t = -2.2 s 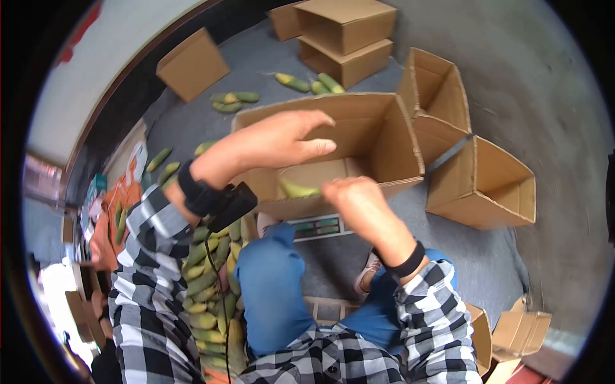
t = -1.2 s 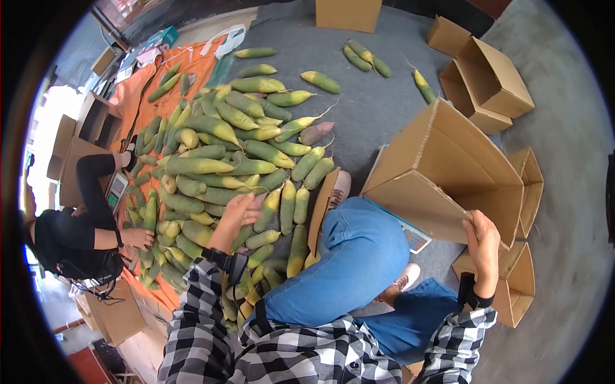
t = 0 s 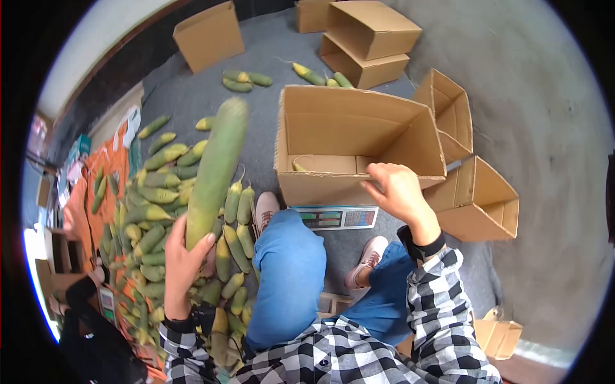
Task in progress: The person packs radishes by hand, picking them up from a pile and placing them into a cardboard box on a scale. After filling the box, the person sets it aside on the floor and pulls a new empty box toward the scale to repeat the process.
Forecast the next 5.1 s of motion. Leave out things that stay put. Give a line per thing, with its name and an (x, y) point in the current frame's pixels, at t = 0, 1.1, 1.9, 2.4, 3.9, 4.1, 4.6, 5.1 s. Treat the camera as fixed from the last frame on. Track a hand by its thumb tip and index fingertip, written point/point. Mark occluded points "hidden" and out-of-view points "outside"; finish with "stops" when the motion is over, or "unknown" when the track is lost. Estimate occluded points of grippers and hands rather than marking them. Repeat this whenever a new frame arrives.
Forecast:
long green radish: (216, 173) hidden hidden (328, 166) (328, 166) (328, 166) (328, 166) hidden
thick green radish with yellow tip: hidden (213, 296) (176, 269) (294, 132) hidden hidden (334, 168) (334, 168)
tapered green radish with yellow tip: (188, 232) (188, 232) (188, 232) hidden (195, 233) (197, 236) (207, 202) (344, 155)
left hand: (210, 236)/(199, 216) (216, 300)/(211, 298) (168, 274)/(173, 270) (270, 169)/(263, 119) (175, 244)/(172, 238) (179, 248)/(174, 242) (200, 247)/(189, 230) (329, 149)/(329, 97)
right hand: (366, 183)/(376, 177) (359, 176)/(366, 169) (356, 172)/(366, 171) (355, 187)/(374, 177) (354, 173)/(367, 173) (353, 173)/(365, 173) (355, 186)/(374, 178) (358, 190)/(377, 180)

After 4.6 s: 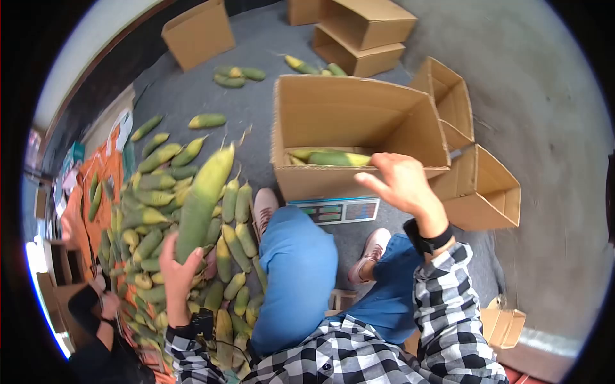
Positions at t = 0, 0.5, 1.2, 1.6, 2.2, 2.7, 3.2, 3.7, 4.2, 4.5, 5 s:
tapered green radish with yellow tip: (204, 203) (344, 147) (339, 146) (339, 146) (339, 146) (339, 146) (339, 146) (339, 146) (339, 146) (339, 146) hidden
yellowish green radish: (160, 259) (160, 259) (160, 259) (160, 259) (160, 259) (177, 248) (177, 252) (359, 120) hidden hidden hidden
left hand: (198, 251)/(185, 234) (330, 140)/(328, 84) unknown
right hand: (359, 178)/(378, 170) (362, 183)/(380, 172) (361, 178)/(377, 166) (360, 177)/(374, 164) (366, 166)/(368, 153) (359, 161)/(367, 159) (362, 169)/(369, 164) (364, 180)/(382, 173) (365, 180)/(380, 174) (360, 178)/(370, 169) (359, 172)/(368, 166)

